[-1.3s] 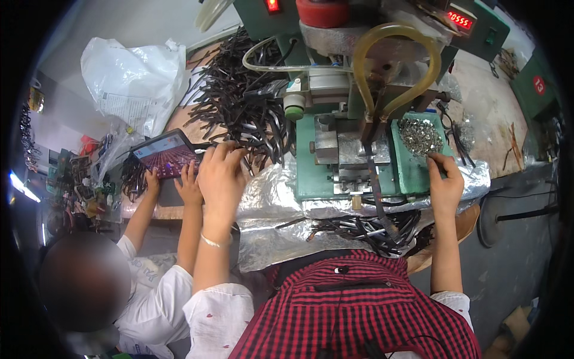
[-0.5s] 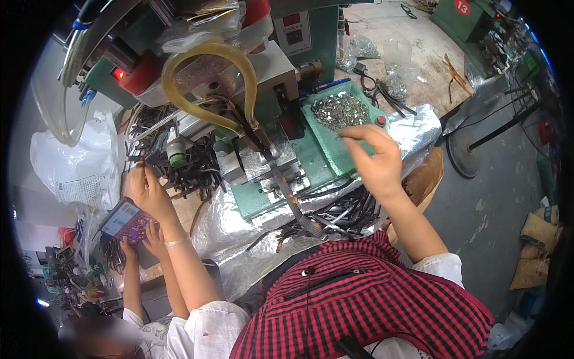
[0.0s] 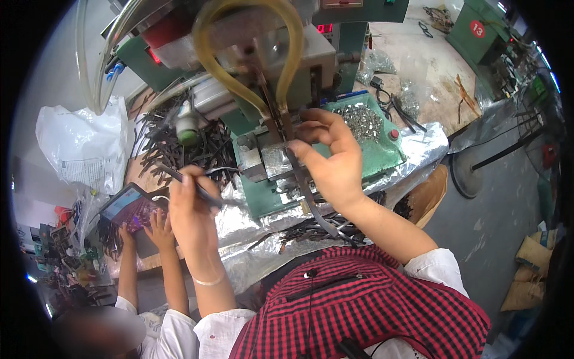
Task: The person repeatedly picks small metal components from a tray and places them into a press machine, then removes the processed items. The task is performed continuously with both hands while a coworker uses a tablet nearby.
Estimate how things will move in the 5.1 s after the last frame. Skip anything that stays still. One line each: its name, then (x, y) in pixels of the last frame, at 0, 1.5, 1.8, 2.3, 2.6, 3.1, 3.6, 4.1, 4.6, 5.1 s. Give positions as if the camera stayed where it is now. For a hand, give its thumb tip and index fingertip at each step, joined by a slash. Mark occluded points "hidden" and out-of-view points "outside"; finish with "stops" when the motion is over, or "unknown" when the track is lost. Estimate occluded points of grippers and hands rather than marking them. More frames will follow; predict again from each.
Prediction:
dark strap: (190, 184) (308, 198) (308, 198) (308, 198) (306, 194) hidden hidden hidden hidden hidden
dark strap: hidden hidden hidden (182, 179) (168, 186) (308, 196) (310, 201) (312, 200) (312, 200) (306, 191)
left hand: (183, 176)/(199, 169) (198, 208)/(197, 207) (192, 179)/(190, 168) (180, 169)/(191, 171) (164, 183)/(185, 176) (299, 170)/(318, 187) (299, 189)/(316, 197) (205, 162)/(201, 156) (184, 172)/(177, 175) (192, 168)/(195, 164)
right hand: (294, 146)/(305, 113) (358, 140)/(361, 137) (363, 134)/(363, 126) (315, 138)/(312, 129) (293, 144)/(301, 116) (356, 119)/(361, 89) (366, 148)/(370, 144) (353, 131)/(352, 122) (355, 148)/(353, 138) (289, 147)/(299, 114)

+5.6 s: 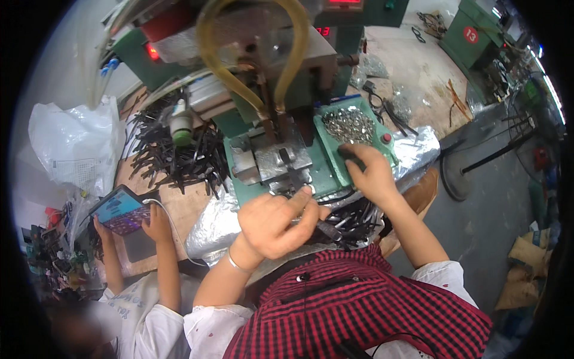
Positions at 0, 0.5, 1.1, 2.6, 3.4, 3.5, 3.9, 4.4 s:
dark strap: hidden hidden hidden (199, 216) (312, 199) (312, 199) (298, 200) (298, 200)
left hand: (320, 208)/(314, 205) (309, 209)/(313, 204) (207, 159)/(200, 157) (206, 206)/(207, 195) (307, 188)/(309, 184) (302, 188)/(307, 184) (184, 190)/(182, 178) (175, 161)/(177, 164)
right hand: (353, 157)/(348, 141) (358, 158)/(359, 151) (349, 142)/(347, 136) (373, 165)/(373, 152) (365, 129)/(365, 123) (360, 131)/(361, 124) (359, 135)/(359, 128) (373, 147)/(373, 140)

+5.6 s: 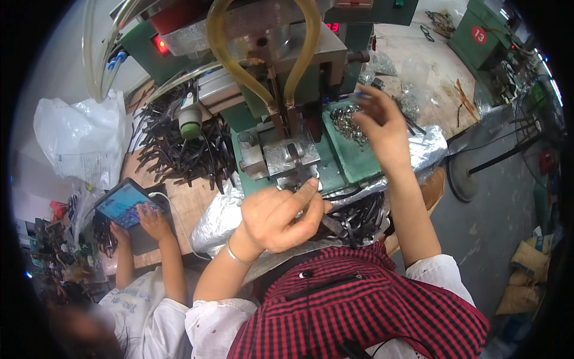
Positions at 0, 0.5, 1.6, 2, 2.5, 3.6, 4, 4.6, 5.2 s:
dark strap: hidden hidden hidden (196, 185) (312, 189) (310, 197) (310, 197) (307, 188) hidden
dark strap: hidden hidden hidden hidden hidden hidden hidden (234, 187) (314, 193)
left hand: (323, 201)/(315, 201) (318, 219)/(316, 203) (206, 161)/(202, 163) (203, 181)/(196, 178) (320, 190)/(316, 191) (197, 179)/(198, 170) (198, 172)/(196, 165) (246, 192)/(235, 189) (325, 195)/(318, 196)
right hand: (357, 118)/(361, 90) (363, 143)/(368, 142) (319, 133)/(322, 120) (295, 144)/(308, 115) (371, 148)/(365, 134) (356, 135)/(355, 128) (383, 155)/(381, 148) (293, 149)/(304, 113) (372, 146)/(374, 135)

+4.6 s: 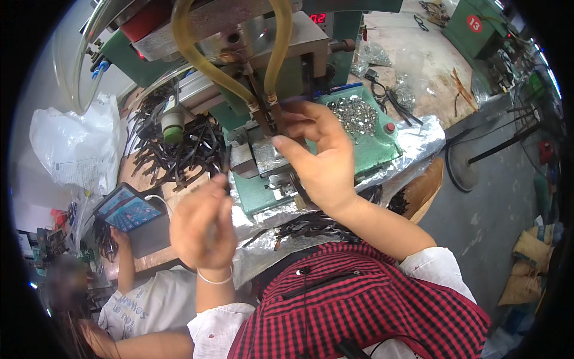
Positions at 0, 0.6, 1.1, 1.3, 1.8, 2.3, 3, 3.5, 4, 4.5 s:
dark strap: (219, 188) (303, 191) (304, 194) (304, 194) (304, 194) (301, 190) hidden hidden hidden hidden
dark strap: hidden hidden hidden hidden (179, 186) (187, 179) (299, 190) stops
left hand: (234, 193)/(222, 191) (316, 192)/(308, 193) (224, 241)/(210, 233) (176, 185)/(173, 180) (191, 193)/(189, 191) (199, 177)/(196, 173) (315, 197)/(310, 198) (232, 228)/(228, 219) (190, 155)/(187, 151) (192, 171)/(196, 168)
right hand: (280, 146)/(290, 108) (366, 138)/(368, 126) (367, 138)/(369, 134) (358, 127)/(358, 121) (376, 147)/(373, 139) (290, 138)/(299, 115) (363, 138)/(365, 127) (360, 141)/(364, 138) (378, 141)/(376, 135) (293, 135)/(296, 116)

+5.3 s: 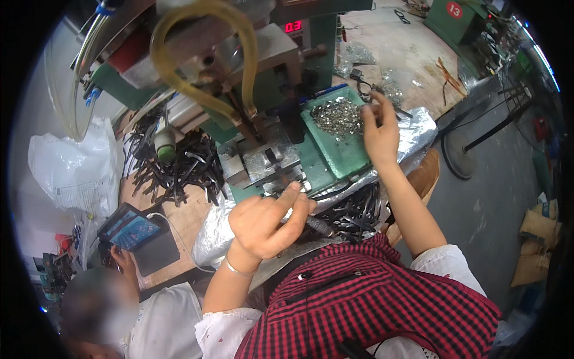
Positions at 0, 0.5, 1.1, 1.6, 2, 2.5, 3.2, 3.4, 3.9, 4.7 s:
dark strap: hidden hidden hidden (167, 180) (174, 196) (160, 188) (167, 202) (169, 203) (164, 201) (150, 164)
left hand: (310, 202)/(304, 198) (226, 219)/(216, 209) (188, 182)/(182, 176) (162, 177)/(157, 171) (166, 192)/(172, 187) (158, 185)/(165, 175) (158, 201)/(169, 194) (159, 204)/(170, 198) (157, 201)/(167, 190) (143, 165)/(147, 153)
right hand: (360, 109)/(365, 92) (285, 110)/(277, 99) (302, 125)/(295, 113) (282, 116)/(272, 97) (291, 124)/(286, 112) (277, 116)/(267, 104) (293, 111)/(269, 105) (290, 109)/(267, 104) (299, 137)/(309, 132) (349, 151)/(349, 145)

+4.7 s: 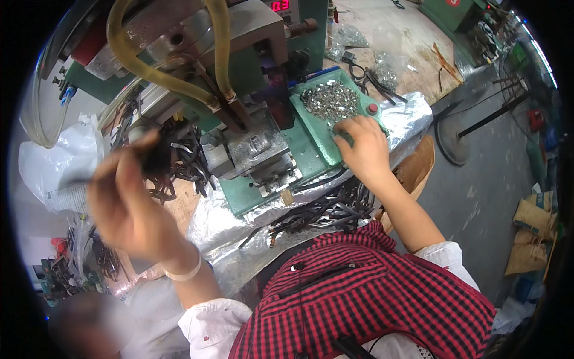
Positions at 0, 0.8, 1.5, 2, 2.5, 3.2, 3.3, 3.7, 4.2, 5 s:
dark strap: (126, 162) (141, 159) (279, 185) (275, 190) (278, 186) (278, 186) (278, 186) hidden hidden hidden
dark strap: hidden hidden hidden hidden hidden (189, 173) (194, 179) (238, 208) (287, 184) (301, 185)
left hand: (117, 164)/(122, 151) (117, 165)/(130, 154) (306, 196)/(298, 193) (304, 209)/(300, 195) (153, 187)/(148, 184) (183, 177)/(183, 167) (186, 182)/(186, 172) (253, 211)/(246, 202) (301, 190)/(295, 186) (172, 182)/(170, 175)
right hand: (342, 136)/(342, 130) (257, 136)/(259, 115) (350, 121)/(341, 109) (341, 131)/(347, 128) (334, 113)/(331, 104) (274, 128)/(273, 114) (269, 133)/(271, 114) (263, 154)/(266, 108) (343, 124)/(343, 116) (324, 110)/(324, 103)

